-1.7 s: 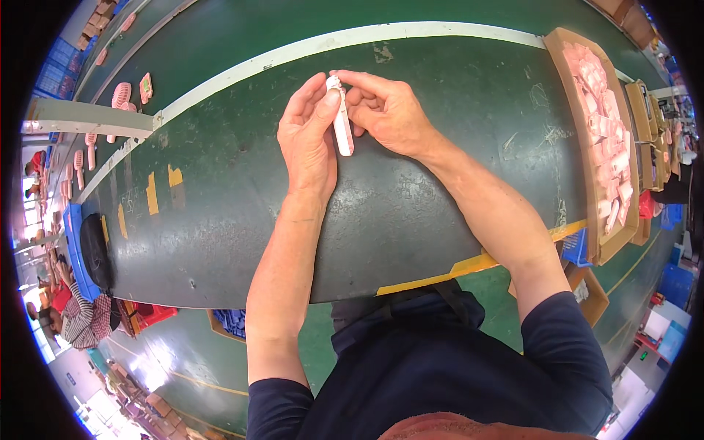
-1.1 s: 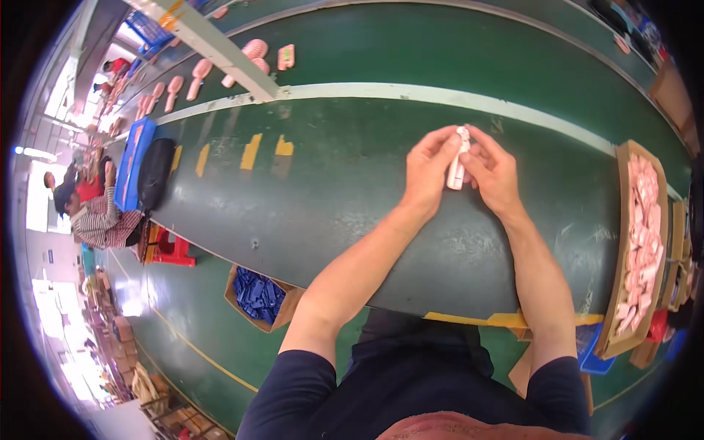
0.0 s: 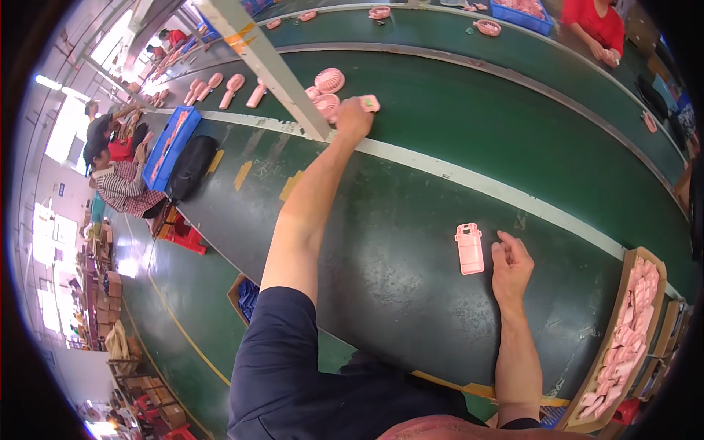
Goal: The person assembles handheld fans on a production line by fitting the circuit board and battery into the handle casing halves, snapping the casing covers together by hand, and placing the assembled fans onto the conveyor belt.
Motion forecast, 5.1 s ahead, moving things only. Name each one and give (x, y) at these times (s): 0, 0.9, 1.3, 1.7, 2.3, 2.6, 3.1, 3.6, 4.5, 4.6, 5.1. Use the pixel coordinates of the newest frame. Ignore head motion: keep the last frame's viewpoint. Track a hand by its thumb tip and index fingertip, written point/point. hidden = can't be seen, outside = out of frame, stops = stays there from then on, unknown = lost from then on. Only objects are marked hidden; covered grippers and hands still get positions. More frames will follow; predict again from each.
pink handle casing cover: (470, 249) (470, 249) (483, 249) (489, 253) (494, 272) (480, 295) (479, 305) (467, 268) (445, 256) stops
pink handle casing half with green battery: (368, 104) (492, 352) (481, 342) (481, 342) (481, 342) (481, 342) (481, 342) (481, 342) (470, 282) (461, 280) (476, 308)
round pink fan head with wired circuit board: (327, 107) (541, 309) (520, 326) (512, 325) (503, 340) (523, 300) (531, 302) (539, 304) (537, 321) (514, 331) (533, 313)
left hand: (370, 108)/(360, 105) (495, 347)/(512, 346) (479, 273)/(480, 248) (487, 269)/(489, 258) (508, 286)/(508, 271) (492, 274)/(501, 276) (495, 296)/(498, 292) (480, 277)/(479, 258) (479, 266)/(489, 270) (474, 260)/(485, 259) (494, 311)/(496, 300)
right hand: (496, 245)/(497, 233) (569, 275)/(549, 258) (519, 293)/(544, 270) (505, 300)/(539, 270) (547, 301)/(539, 280) (535, 273)/(539, 249) (520, 278)/(523, 262) (533, 275)/(533, 256) (536, 291)/(531, 266) (507, 304)/(514, 272) (522, 286)/(528, 268)

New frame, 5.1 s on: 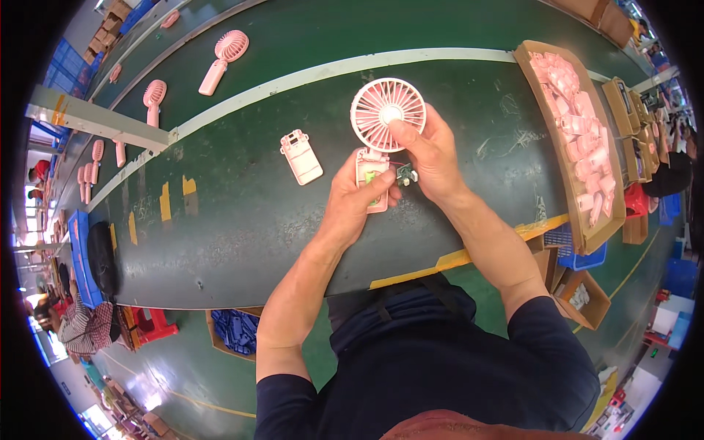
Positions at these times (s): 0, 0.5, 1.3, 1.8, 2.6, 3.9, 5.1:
pink handle casing half with green battery: (373, 181) (376, 191) (363, 189) (362, 175) (366, 181) (375, 183) (366, 166)
round pink fan head with wired circuit board: (388, 114) (378, 122) (348, 117) (331, 113) (334, 113) (347, 121) (330, 116)
left hand: (390, 170)/(388, 160) (373, 161)/(390, 165) (351, 152)/(371, 157) (345, 147)/(361, 140) (346, 149)/(362, 147) (354, 152)/(372, 154) (351, 148)/(364, 140)
right hand: (394, 122)/(394, 107) (381, 128)/(382, 114) (382, 153)/(373, 139) (378, 167)/(374, 159) (378, 168)/(371, 161) (376, 162)/(381, 156) (366, 162)/(370, 157)

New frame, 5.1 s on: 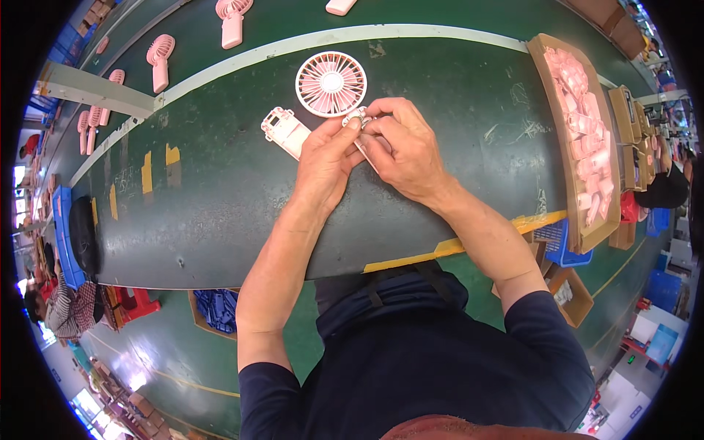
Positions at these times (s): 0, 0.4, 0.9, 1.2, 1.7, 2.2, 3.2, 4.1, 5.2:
pink handle casing cover: (286, 131) (286, 131) (286, 131) (286, 131) (286, 131) (289, 142) (403, 196) (381, 220) (398, 232)
pink handle casing half with green battery: (366, 141) (378, 137) (369, 147) (375, 147) (373, 145) (311, 201) (397, 209) (398, 210) (402, 227)
round pink fan head with wired circuit board: (331, 84) (336, 89) (328, 84) (342, 80) (347, 78) (252, 160) (338, 172) (352, 165) (359, 164)
left hand: (352, 120)/(366, 113) (361, 124)/(369, 115) (348, 119)/(361, 114) (355, 120)/(370, 117) (351, 118)/(367, 116) (274, 202)/(293, 186) (331, 218)/(369, 194) (332, 217)/(373, 194) (367, 224)/(385, 207)
right hand: (368, 136)/(373, 131) (367, 135)/(373, 117) (366, 125)/(363, 112) (366, 124)/(363, 109) (363, 117)/(359, 111) (303, 159)/(305, 141) (419, 210)/(423, 184) (400, 236)/(392, 215) (393, 233)/(400, 236)

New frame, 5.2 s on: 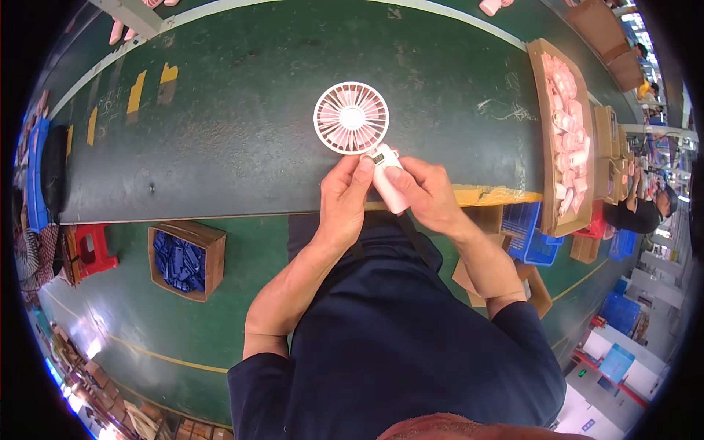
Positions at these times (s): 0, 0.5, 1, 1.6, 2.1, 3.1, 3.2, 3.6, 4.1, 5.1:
pink handle casing cover: (388, 178) (381, 172) (369, 88) (435, 0) stops
pink handle casing half with green battery: (386, 183) (376, 175) (365, 91) (435, 1) stops
round pink fan head with wired circuit board: (351, 118) (343, 109) (336, 39) outside stops
left hand: (365, 158)/(382, 148) (366, 145)/(383, 134) (370, 39)/(389, 46) (395, 44)/(403, 44) (383, 34)/(395, 26) (363, 49)/(364, 35) (362, 48)/(363, 35) (365, 48)/(365, 34) (365, 50)/(363, 35) (353, 41)/(351, 30)
right hand: (388, 172)/(391, 180) (391, 149)/(384, 162) (376, 76)/(374, 84) outside (394, 26)/(387, 30) (359, 47)/(363, 37) (358, 46)/(362, 36) (359, 47)/(363, 36) (359, 48)/(363, 36) (345, 48)/(350, 38)

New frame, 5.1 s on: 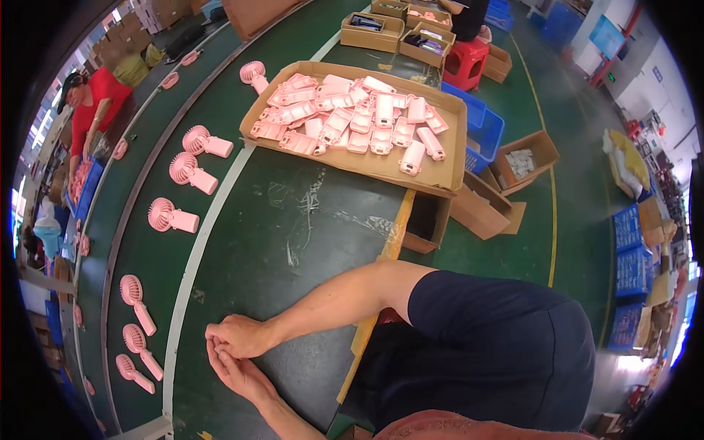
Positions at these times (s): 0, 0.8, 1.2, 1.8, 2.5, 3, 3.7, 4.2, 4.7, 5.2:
right hand: (222, 349)/(215, 340) (221, 353)/(215, 344) (220, 354)/(214, 346) (219, 358)/(211, 349) (227, 335)/(221, 328) stops

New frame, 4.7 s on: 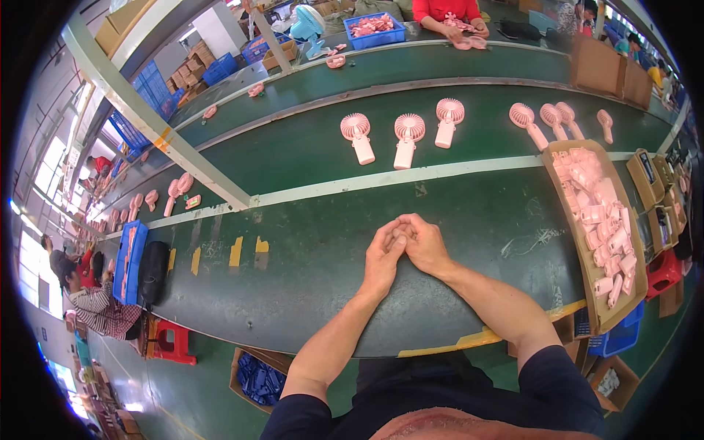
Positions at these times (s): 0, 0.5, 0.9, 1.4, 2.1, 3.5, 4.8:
left hand: (402, 236)/(400, 221) (402, 236)/(400, 220) (402, 236)/(399, 220) (401, 236)/(399, 221) (401, 237)/(399, 221) (399, 238)/(395, 222) (288, 184)/(273, 177)

